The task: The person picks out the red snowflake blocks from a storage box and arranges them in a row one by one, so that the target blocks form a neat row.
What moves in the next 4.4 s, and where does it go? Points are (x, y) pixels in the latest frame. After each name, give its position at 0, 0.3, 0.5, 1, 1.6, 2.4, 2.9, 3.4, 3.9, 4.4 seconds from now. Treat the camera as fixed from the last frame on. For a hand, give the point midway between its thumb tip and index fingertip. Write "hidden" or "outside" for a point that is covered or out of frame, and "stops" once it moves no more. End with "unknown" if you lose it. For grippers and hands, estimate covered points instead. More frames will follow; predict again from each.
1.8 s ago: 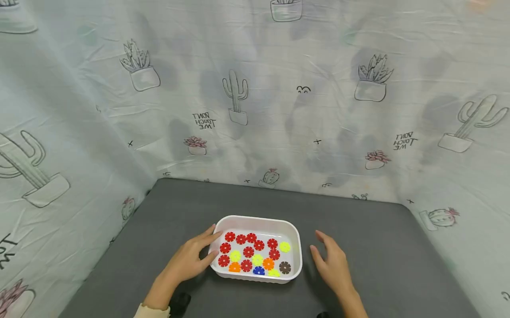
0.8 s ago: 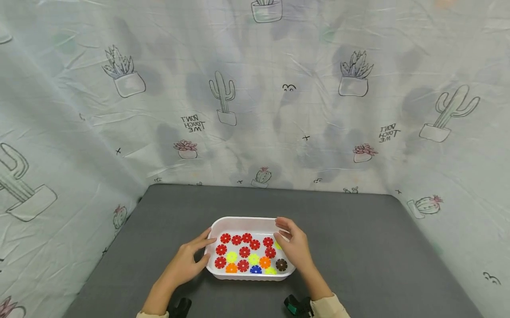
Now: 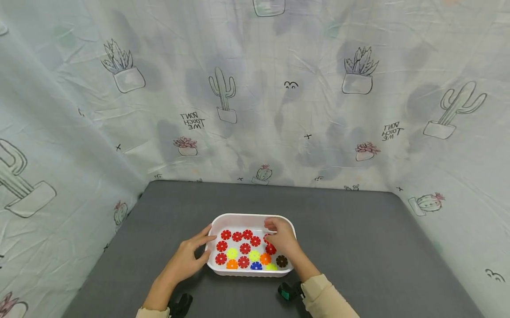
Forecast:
red snowflake block: (268, 238) (268, 238) (268, 238) (267, 240) (267, 239) (268, 235) (262, 235) (265, 228) (281, 223) (309, 218)
right hand: (262, 231) (263, 236) (264, 237) (264, 238) (263, 241) (260, 237) (258, 235) (262, 229) (280, 224) (308, 218)

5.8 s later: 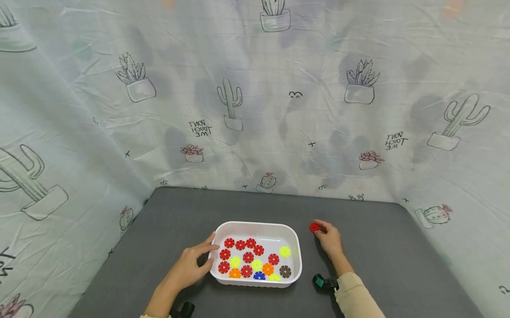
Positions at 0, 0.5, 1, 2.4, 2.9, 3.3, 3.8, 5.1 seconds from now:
right hand: (314, 228) (315, 227) (312, 228) (270, 230) (267, 240) (266, 251) (269, 257) (269, 262)

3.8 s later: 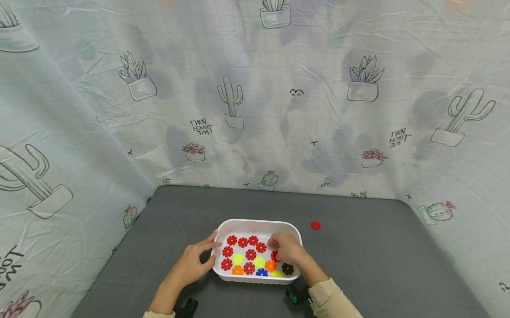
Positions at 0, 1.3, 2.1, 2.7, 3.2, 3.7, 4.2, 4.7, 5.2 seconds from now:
red snowflake block: (275, 256) (273, 257) (264, 252) (269, 242) (295, 237) (317, 233) (328, 227) stops
right hand: (270, 256) (270, 262) (262, 254) (267, 243) (293, 237) (317, 235) (329, 228) stops

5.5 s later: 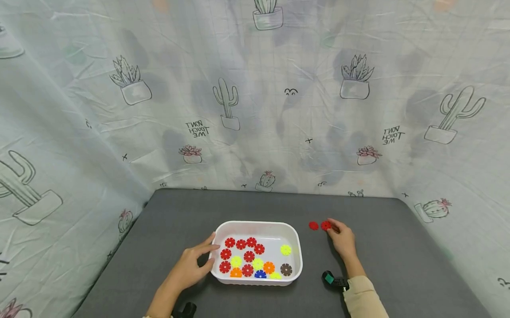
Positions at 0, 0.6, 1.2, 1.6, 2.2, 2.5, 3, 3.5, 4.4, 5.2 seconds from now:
right hand: (328, 225) (328, 224) (321, 224) (305, 226) (279, 224) (265, 227) (251, 229) (256, 241) (255, 252) (254, 252)

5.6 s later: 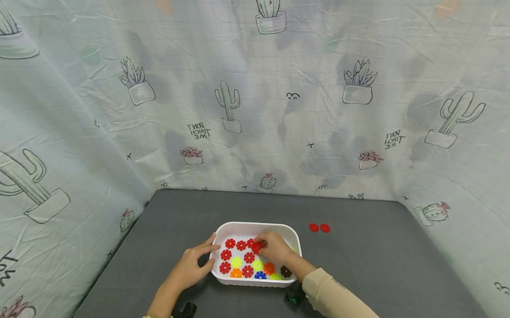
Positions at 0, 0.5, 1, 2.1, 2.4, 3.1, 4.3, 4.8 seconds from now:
red snowflake block: (257, 247) (255, 244) (257, 236) (293, 227) (310, 226) (332, 228) stops
right hand: (254, 250) (252, 248) (253, 238) (292, 229) (310, 228) (334, 230) stops

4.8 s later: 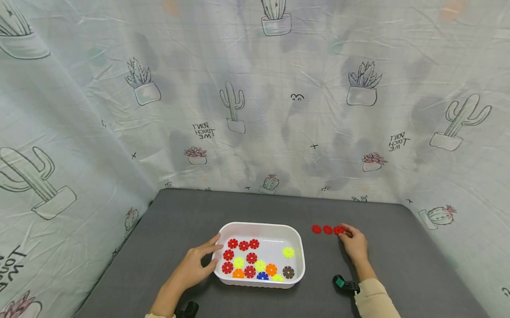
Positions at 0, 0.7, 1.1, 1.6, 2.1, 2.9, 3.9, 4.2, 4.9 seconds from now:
right hand: (341, 231) (343, 231) (341, 230) (323, 225) (296, 224) (249, 240) (244, 270) (244, 272) (243, 275)

